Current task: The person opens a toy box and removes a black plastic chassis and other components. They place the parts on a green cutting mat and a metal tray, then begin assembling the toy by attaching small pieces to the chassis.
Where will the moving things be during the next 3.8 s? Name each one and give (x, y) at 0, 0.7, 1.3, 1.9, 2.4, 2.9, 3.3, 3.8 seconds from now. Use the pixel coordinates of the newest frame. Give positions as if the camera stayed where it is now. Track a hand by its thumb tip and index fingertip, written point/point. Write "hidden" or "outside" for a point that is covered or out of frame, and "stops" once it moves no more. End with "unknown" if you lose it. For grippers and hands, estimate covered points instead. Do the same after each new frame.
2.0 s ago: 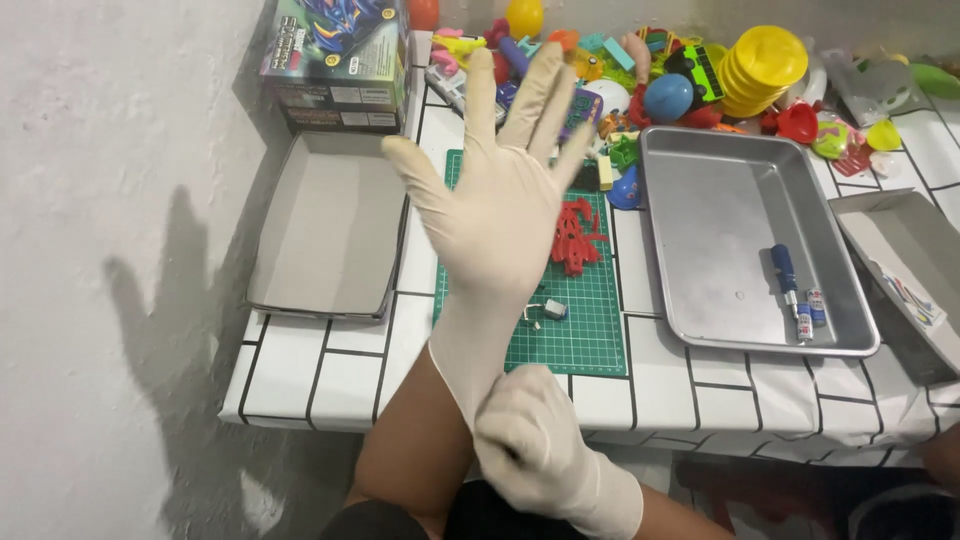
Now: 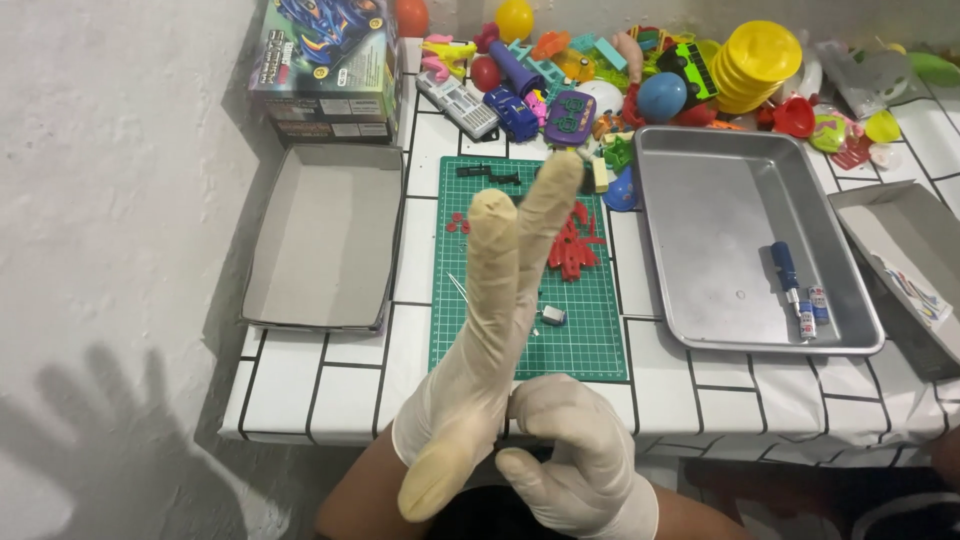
left hand: (514, 226)/(600, 171) (530, 383)/(585, 224) (435, 237)/(447, 106) (435, 211)/(444, 159) (455, 197)/(466, 204) (455, 185)/(455, 153) (470, 195)/(474, 175) (475, 197)/(484, 194)
right hand: (504, 454)/(524, 421) (476, 459)/(483, 459) (639, 221)/(693, 108) (637, 200)/(638, 191) (650, 221)/(620, 230) (631, 214)/(667, 164) (628, 222)/(667, 167) (620, 223)/(648, 171)

